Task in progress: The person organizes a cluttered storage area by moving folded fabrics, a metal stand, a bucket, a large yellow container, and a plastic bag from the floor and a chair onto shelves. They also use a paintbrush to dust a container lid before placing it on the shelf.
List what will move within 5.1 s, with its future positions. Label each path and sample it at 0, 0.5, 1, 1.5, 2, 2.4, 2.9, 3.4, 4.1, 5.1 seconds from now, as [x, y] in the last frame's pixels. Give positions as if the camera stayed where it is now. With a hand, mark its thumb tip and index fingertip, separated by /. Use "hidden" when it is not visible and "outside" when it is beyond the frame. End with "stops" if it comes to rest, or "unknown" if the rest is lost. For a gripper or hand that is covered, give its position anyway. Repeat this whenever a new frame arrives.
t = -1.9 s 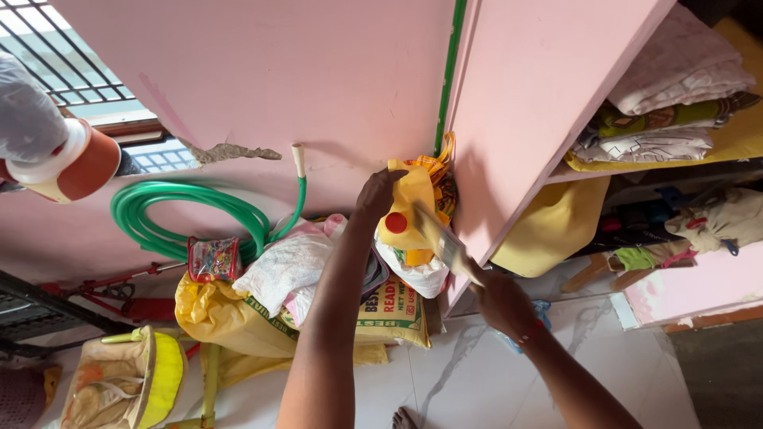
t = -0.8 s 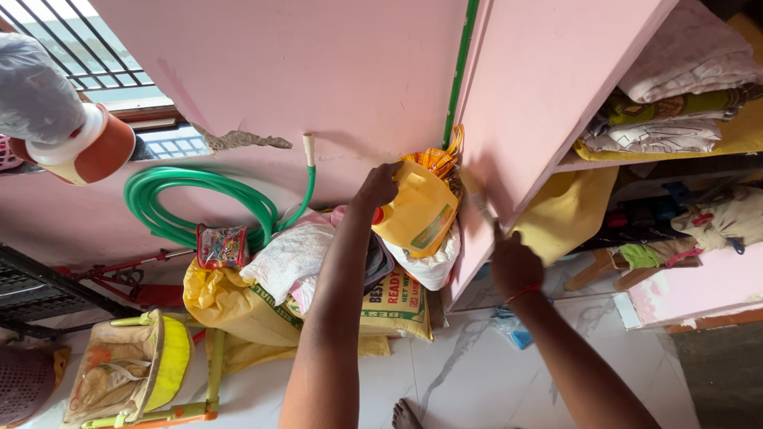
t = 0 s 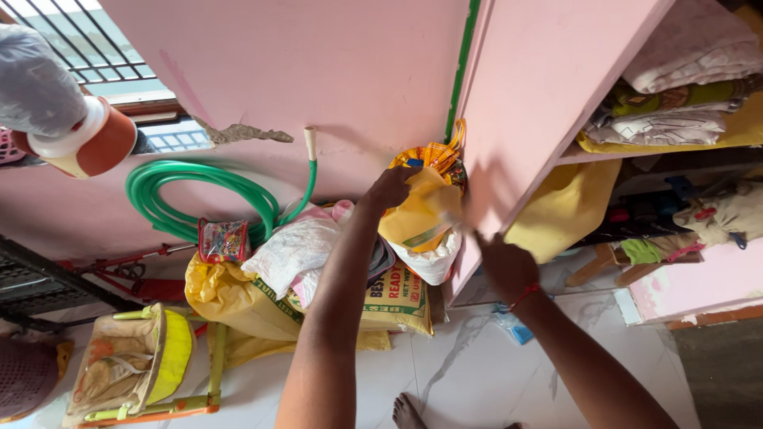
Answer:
yellow jug with red cap: [420, 211] [417, 206] [393, 186] [330, 198] [332, 194] [321, 183] [360, 186] [352, 208] [358, 226] [382, 237]
wide paintbrush: [460, 224] [490, 229] [414, 248] [460, 185] [438, 204] [428, 214] [440, 224] [454, 201] [434, 168] [435, 183]
left hand: [408, 187]/[420, 166] [401, 184]/[397, 163] [354, 177]/[346, 173] [278, 193]/[280, 190] [276, 195]/[276, 187] [263, 182]/[264, 178] [301, 184]/[300, 182] [316, 206]/[310, 200] [327, 238]/[333, 244] [344, 251]/[351, 258]
right hand: [492, 251]/[477, 227] [501, 264]/[503, 236] [444, 292]/[437, 262] [470, 231]/[474, 198] [464, 242]/[459, 215] [483, 249]/[466, 225] [465, 259]/[462, 235] [470, 238]/[469, 216] [451, 197]/[452, 196] [437, 254]/[433, 211]

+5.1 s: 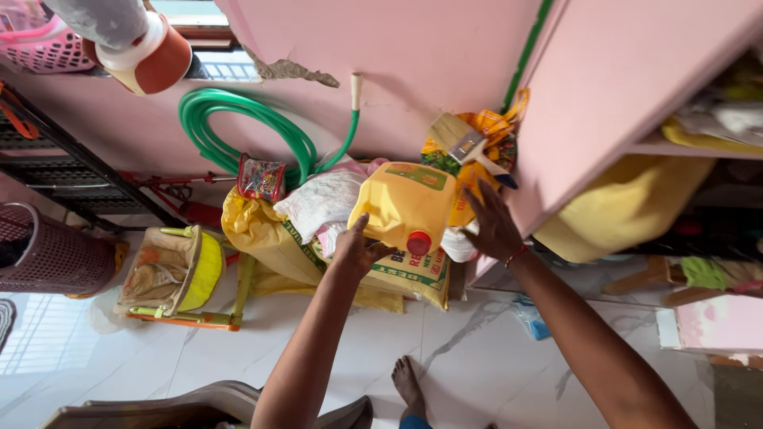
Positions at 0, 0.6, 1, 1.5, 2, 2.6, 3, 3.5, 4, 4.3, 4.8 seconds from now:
yellow jug with red cap: [405, 206] [488, 276] [621, 334] outside outside outside outside outside outside outside outside
left hand: [364, 214]/[371, 222] [440, 260]/[447, 273] [592, 301]/[577, 322] outside outside outside outside outside outside stops
right hand: [460, 233]/[464, 188] [520, 356]/[562, 309] [657, 427]/outside outside outside outside outside outside outside outside outside

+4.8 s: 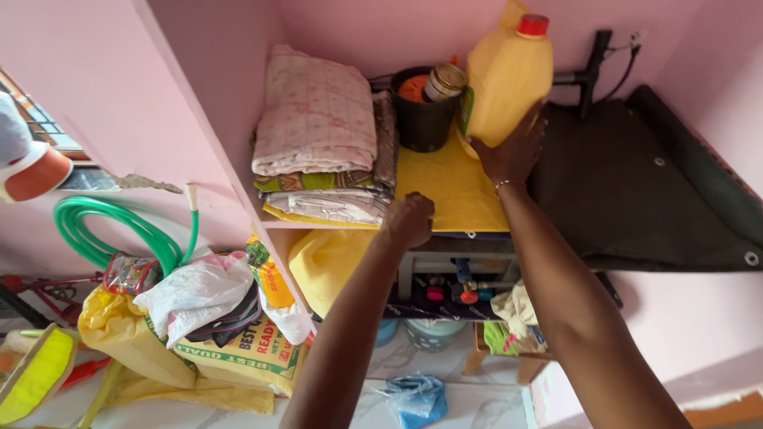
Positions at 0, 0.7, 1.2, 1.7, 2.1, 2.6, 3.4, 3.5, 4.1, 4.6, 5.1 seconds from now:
left hand: [428, 219]/[429, 215] [432, 222]/[430, 217] [431, 222]/[429, 219] [416, 252]/[400, 209] [285, 323]/[246, 284] [68, 411]/outside outside outside outside outside outside
right hand: [468, 140]/[546, 99] [473, 148]/[545, 103] [475, 166]/[524, 131] [480, 260]/[526, 233] [353, 323]/[385, 296] [134, 392]/[153, 352] [78, 297]/[86, 274] [79, 281]/[84, 259] [54, 229]/[55, 216] outside outside

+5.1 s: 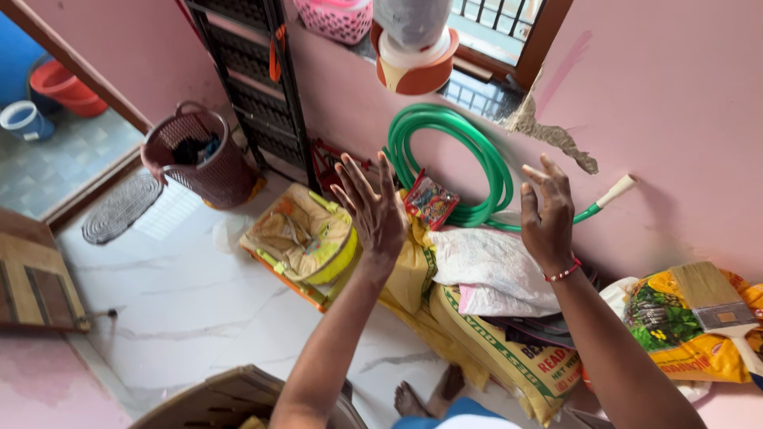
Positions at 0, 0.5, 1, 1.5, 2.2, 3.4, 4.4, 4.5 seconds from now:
knotted white plastic bag: [412, 21] [412, 21] [412, 21] [412, 21] [434, 16] [482, 55] outside outside
left hand: [395, 190]/[380, 152] [414, 177]/[405, 135] [421, 137]/[397, 91] [411, 61]/[383, 36] outside/[394, 14] [418, 47]/[456, 56] outside outside
right hand: [527, 186]/[525, 170] [530, 165]/[527, 151] [509, 129]/[511, 113] [472, 79]/[478, 67] outside [514, 46]/[520, 37] outside outside

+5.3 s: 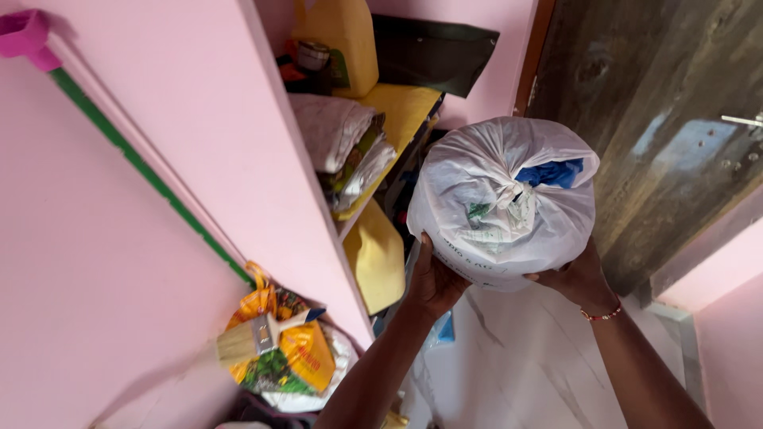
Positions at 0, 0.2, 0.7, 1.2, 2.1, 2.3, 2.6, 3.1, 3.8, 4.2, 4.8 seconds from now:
knotted white plastic bag: [503, 203] [501, 166] [490, 54] [381, 44] [378, 58] [379, 59] [379, 59] [379, 59] hidden hidden hidden
left hand: [422, 235]/[461, 226] [423, 200]/[458, 195] [421, 102]/[438, 96] [406, 93]/[373, 104] [408, 133]/[373, 115] [417, 143]/[388, 119] [442, 184]/[416, 159] [445, 316]/[408, 317] outside outside outside
right hand: [527, 277]/[548, 217] [521, 235]/[549, 176] [505, 113]/[529, 59] [406, 96]/[415, 42] [408, 125]/[407, 72] [415, 139]/[408, 89] [439, 152]/[429, 113] [443, 281]/[420, 253] outside/[402, 426] outside outside

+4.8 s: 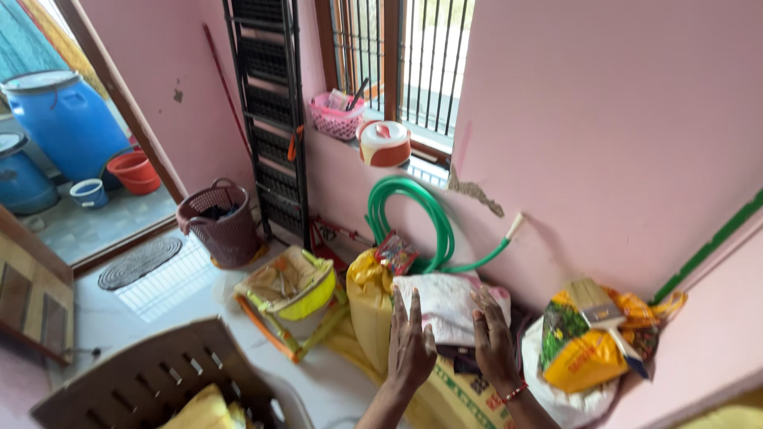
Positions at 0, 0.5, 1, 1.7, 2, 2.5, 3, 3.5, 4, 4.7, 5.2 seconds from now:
orange casserole with white lid: [384, 143] [384, 143] [384, 143] [384, 143] [384, 143] [384, 143] [384, 143] [384, 143] [388, 148] [390, 154] [390, 157]
left hand: [429, 326]/[411, 288] [425, 274]/[410, 242] [386, 227]/[379, 201] [391, 215]/[389, 192] [400, 209]/[398, 185] [403, 212]/[400, 186] [388, 182]/[376, 167] [374, 149]/[360, 158] [377, 148]/[367, 167] [368, 157]/[377, 172] [366, 146]/[373, 165]
right hand: [478, 312]/[473, 294] [479, 263]/[474, 252] [448, 215]/[446, 207] [457, 206]/[458, 198] [474, 206]/[475, 198] [470, 200]/[470, 192] [437, 176]/[436, 172] [404, 164]/[405, 162] [408, 173]/[409, 172] [410, 176]/[411, 176] [416, 188]/[416, 187]

